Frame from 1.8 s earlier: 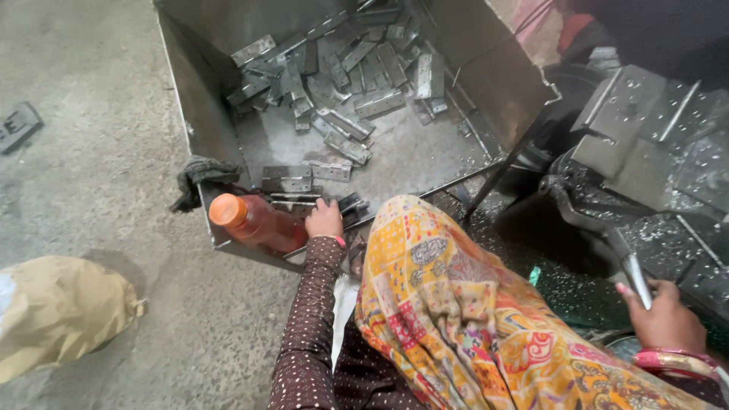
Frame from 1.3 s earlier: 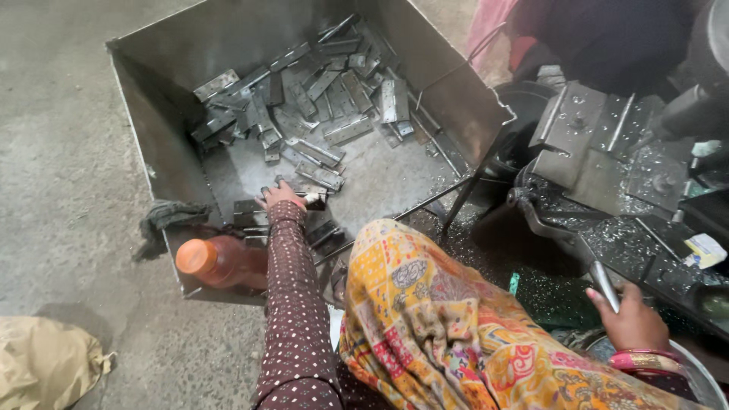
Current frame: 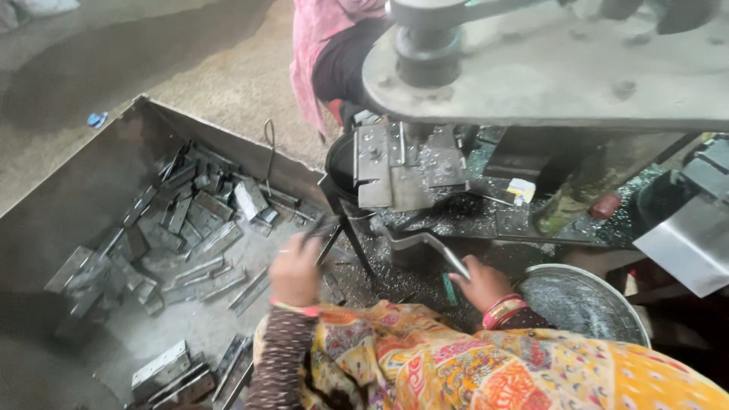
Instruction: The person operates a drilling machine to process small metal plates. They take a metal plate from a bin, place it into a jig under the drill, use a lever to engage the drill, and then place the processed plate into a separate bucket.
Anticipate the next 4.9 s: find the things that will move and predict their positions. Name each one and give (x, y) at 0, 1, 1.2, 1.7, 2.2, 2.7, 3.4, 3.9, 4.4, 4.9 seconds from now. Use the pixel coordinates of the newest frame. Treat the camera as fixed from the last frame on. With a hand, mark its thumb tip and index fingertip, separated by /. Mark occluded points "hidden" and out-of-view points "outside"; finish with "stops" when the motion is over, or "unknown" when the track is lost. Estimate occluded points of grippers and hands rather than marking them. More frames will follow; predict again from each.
bent metal drill lever: (433, 241) (441, 249) (440, 252) (441, 258) (445, 254) (442, 246) (439, 253) (437, 245) stops
steel hinge plate: (314, 230) (403, 175) (405, 177) (405, 180) (407, 167) (407, 162) (402, 149) (407, 183) (402, 191) (391, 194)
left hand: (313, 248)/(318, 234) (416, 210)/(405, 197) (418, 212)/(405, 198) (414, 213)/(404, 203) (417, 196)/(408, 190) (415, 190)/(410, 187) (402, 174)/(401, 172) (408, 220)/(405, 210) (402, 196)/(396, 188) (378, 210)/(369, 192)
right hand: (451, 275)/(464, 264) (455, 282)/(470, 274) (456, 284)/(467, 275) (457, 290)/(471, 286) (457, 285)/(469, 277) (456, 282)/(472, 275) (457, 291)/(471, 287) (453, 257)/(473, 241) (453, 259)/(471, 243) (451, 262)/(468, 247)

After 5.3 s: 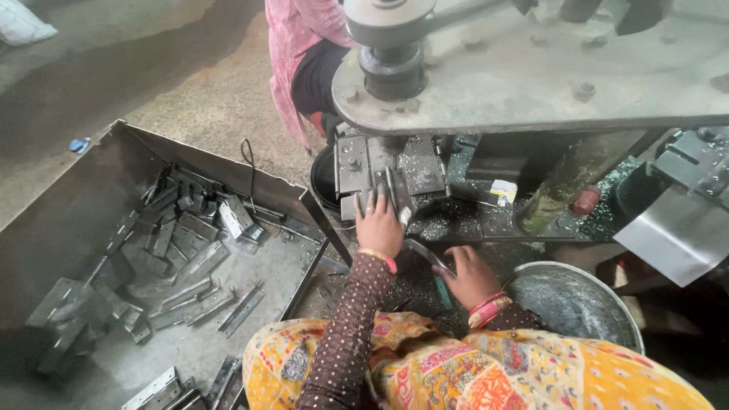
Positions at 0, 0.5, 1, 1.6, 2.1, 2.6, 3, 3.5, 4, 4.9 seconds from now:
steel hinge plate: (388, 189) (388, 187) (388, 186) (384, 171) (380, 162) (379, 152) (384, 149) stops
steel hinge plate: (210, 306) (210, 306) (210, 306) (210, 306) (210, 306) (210, 306) (210, 306) (210, 306) (211, 302) (356, 194)
steel hinge plate: (240, 310) (240, 310) (240, 310) (240, 310) (240, 310) (240, 310) (240, 310) (260, 293) (267, 295) (267, 295)
left hand: (406, 215)/(387, 196) (400, 216)/(386, 197) (395, 217)/(386, 201) (395, 203)/(386, 194) (389, 197)/(385, 187) (384, 183)/(382, 177) (316, 239)/(313, 228) (239, 302)/(233, 293) (216, 297)/(216, 288) (362, 211)/(365, 194)
right hand: (435, 268)/(450, 252) (438, 285)/(453, 270) (444, 295)/(458, 289) (444, 296)/(459, 290) (442, 292)/(459, 287) (443, 291)/(459, 286) (447, 262)/(463, 252) (441, 254)/(453, 245) (450, 261)/(459, 250) (440, 271)/(451, 259)

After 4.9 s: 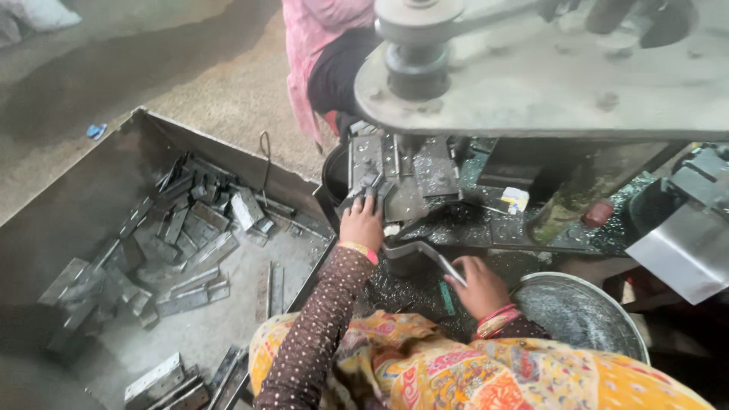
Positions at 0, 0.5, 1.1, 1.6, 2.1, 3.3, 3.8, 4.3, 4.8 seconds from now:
steel hinge plate: (367, 194) (396, 210) (401, 189) (405, 188) (401, 186) (398, 165) (396, 164) (395, 159) (399, 173)
left hand: (371, 212)/(374, 196) (394, 246)/(380, 216) (406, 224)/(398, 207) (406, 218)/(399, 203) (413, 220)/(405, 208) (404, 196)/(400, 188) (402, 198)/(399, 187) (394, 185)/(393, 180) (399, 202)/(395, 195)
right hand: (445, 277)/(458, 265) (443, 281)/(454, 265) (446, 282)/(460, 273) (456, 296)/(468, 286) (445, 276)/(466, 268) (452, 291)/(467, 280) (452, 287)/(466, 279) (449, 287)/(466, 279) (444, 276)/(463, 268)

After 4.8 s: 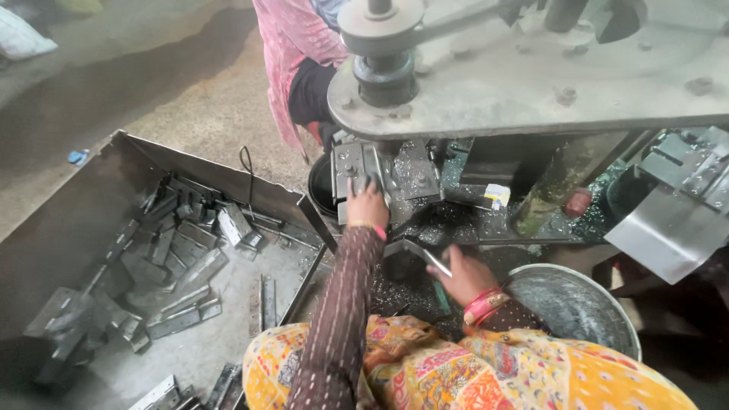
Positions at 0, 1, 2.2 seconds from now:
steel hinge plate: (379, 173) (364, 199) (378, 179)
left hand: (382, 202)/(379, 195) (353, 220)/(347, 201) (385, 203)/(376, 191)
right hand: (430, 272)/(449, 263) (429, 266)/(444, 250) (437, 292)/(450, 286)

